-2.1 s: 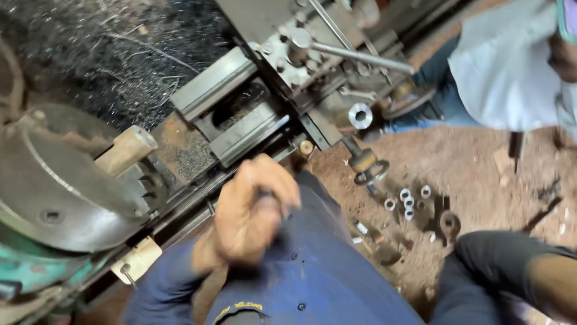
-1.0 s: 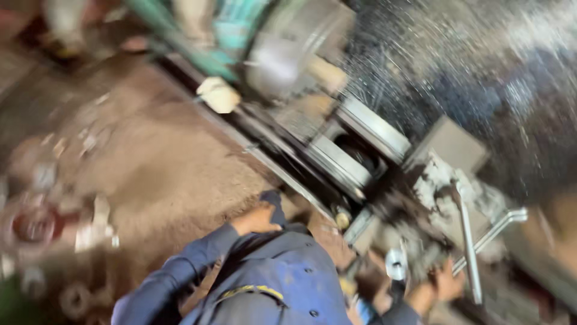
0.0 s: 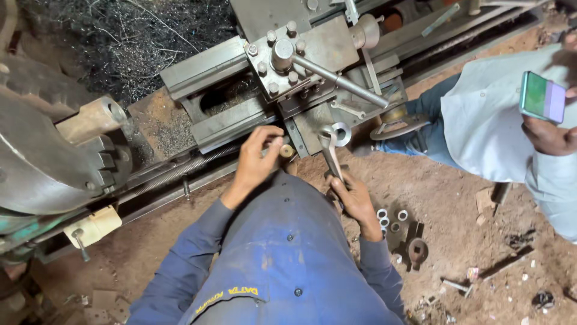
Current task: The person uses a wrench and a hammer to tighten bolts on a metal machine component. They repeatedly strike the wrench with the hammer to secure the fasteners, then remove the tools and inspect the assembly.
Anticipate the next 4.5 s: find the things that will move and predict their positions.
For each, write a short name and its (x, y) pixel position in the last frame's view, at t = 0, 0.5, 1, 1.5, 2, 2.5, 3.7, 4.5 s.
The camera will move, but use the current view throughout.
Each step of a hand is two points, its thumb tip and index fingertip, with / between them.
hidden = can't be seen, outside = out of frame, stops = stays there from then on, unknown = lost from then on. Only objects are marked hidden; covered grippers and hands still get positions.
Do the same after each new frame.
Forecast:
long steel ring wrench: (335, 170) (264, 109) (242, 115) (237, 114) (235, 119) (232, 122) (233, 122) (345, 93)
left hand: (279, 140)/(280, 133) (245, 46)/(242, 38) (250, 41)/(246, 40) (249, 36)/(245, 36) (251, 37)/(243, 36) (241, 101)/(235, 89) (245, 97)/(234, 86) (310, 28)/(302, 21)
right hand: (333, 178)/(328, 179) (269, 109)/(259, 112) (242, 112)/(229, 119) (234, 110)/(221, 119) (228, 116)/(218, 124) (216, 155)/(207, 162) (219, 153)/(220, 161) (350, 123)/(357, 111)

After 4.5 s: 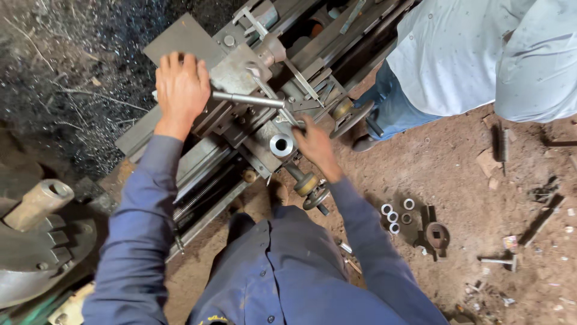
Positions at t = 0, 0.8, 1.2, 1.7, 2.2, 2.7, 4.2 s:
long steel ring wrench: (278, 104) (233, 72) stops
left hand: (205, 59)/(195, 57) (188, 65)/(187, 68) (186, 71)/(188, 73) (184, 71)/(187, 74) (182, 71)/(184, 75) (182, 71)/(185, 75) (195, 55)/(189, 54)
right hand: (292, 129)/(297, 116) (321, 68)/(328, 54) (310, 73)/(324, 55) (312, 72)/(325, 55) (324, 57)/(326, 49) (374, 12)/(376, 15) (354, 146)/(362, 147)

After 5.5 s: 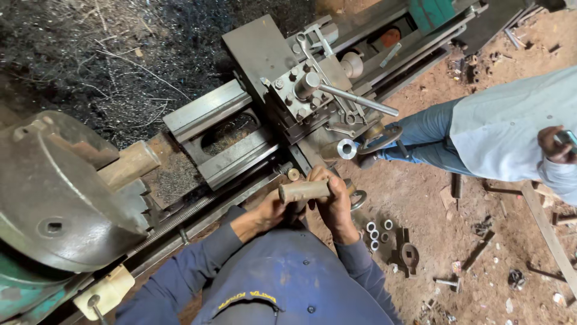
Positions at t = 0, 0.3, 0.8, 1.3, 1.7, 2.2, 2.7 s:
hammer with cylindrical metal head: (300, 199) (297, 194) (296, 186) (346, 203) (323, 201) (316, 196) (318, 198)
small steel punch: hidden hidden hidden (264, 125) (270, 100) (278, 68) (288, 72)
left hand: (292, 188)/(312, 192) (289, 192)/(297, 186) (287, 181)/(287, 175) (268, 129)/(266, 120) (277, 82)/(273, 75) (281, 75)/(280, 64) (289, 78)/(291, 67)
right hand: (335, 179)/(314, 192) (326, 182)/(309, 177) (294, 198)/(303, 177) (339, 204)/(341, 203) (317, 204)/(318, 204) (311, 200)/(311, 200) (313, 201)/(313, 201)

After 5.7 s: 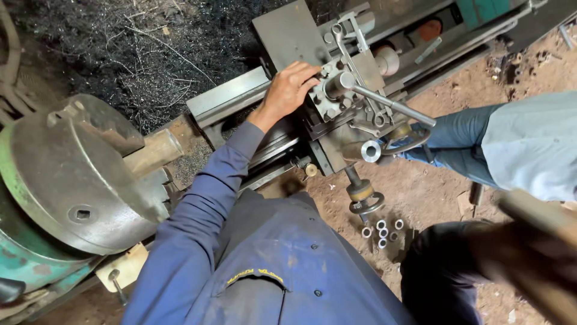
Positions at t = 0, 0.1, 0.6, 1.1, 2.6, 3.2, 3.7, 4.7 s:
hammer with cylindrical metal head: (541, 230) (472, 156) (444, 59) (456, 50) (373, 74) (387, 63) (452, 60) (427, 53)
small steel punch: hidden hidden (313, 60) (321, 57) (329, 67) (312, 56) (299, 47) hidden
left hand: (317, 82)/(318, 70) (317, 81)/(318, 70) (309, 67)/(311, 58) (317, 67)/(318, 56) (325, 76)/(328, 64) (323, 77)/(327, 67) (305, 52)/(309, 48) (321, 79)/(318, 72)
right hand: outside (434, 150)/(415, 153) (413, 97)/(415, 102) (424, 79)/(429, 76) (369, 98)/(366, 111) (370, 86)/(369, 109) (416, 76)/(421, 83) (401, 78)/(404, 84)

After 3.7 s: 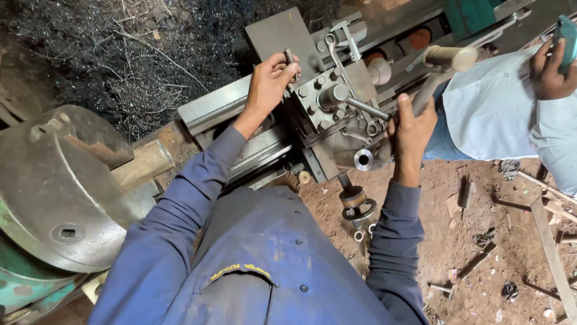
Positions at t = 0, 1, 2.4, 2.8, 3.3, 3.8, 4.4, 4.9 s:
hammer with cylindrical metal head: (435, 79) (413, 72) (354, 97) (486, 233) (415, 107) (431, 62) (415, 82) (418, 84)
small steel punch: (289, 61) hidden hidden hidden hidden (273, 82) (305, 75) (302, 74)
left hand: (296, 66)/(299, 62) (311, 93)/(308, 86) (314, 94)/(311, 88) (315, 95)/(309, 89) (307, 88)/(304, 85) (278, 85)/(277, 75) (307, 80)/(304, 72) (306, 82)/(304, 74)
right hand: (402, 94)/(406, 100) (388, 95)/(391, 100) (347, 126)/(344, 146) (466, 232)/(441, 210) (391, 136)/(385, 158) (405, 88)/(407, 90) (400, 91)/(400, 99) (403, 94)/(403, 100)

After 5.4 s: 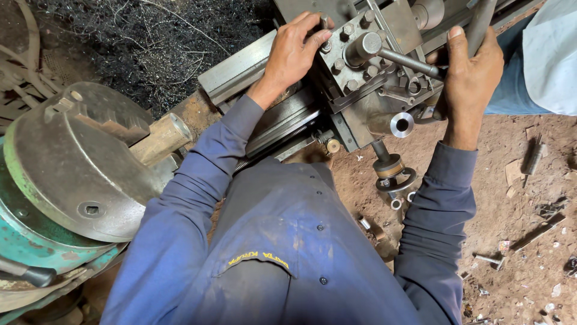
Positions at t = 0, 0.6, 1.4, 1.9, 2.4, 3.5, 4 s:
hammer with cylindrical metal head: (481, 20) (492, 18) (363, 111) (380, 48) (360, 51) outside outside
small steel punch: (325, 24) (334, 20) (331, 28) hidden hidden (293, 2) (320, 22)
left hand: (328, 33)/(327, 22) (335, 31)/(327, 23) (332, 39)/(329, 26) (331, 47)/(333, 30) (332, 50)/(334, 33) (305, 10)/(309, 6) (322, 29)/(323, 20)
right hand: (459, 33)/(456, 43) (436, 57)/(428, 61) (338, 136)/(339, 141) (376, 84)/(374, 89) (362, 79)/(363, 86) (462, 17)/(468, 20) (453, 21)/(462, 22)

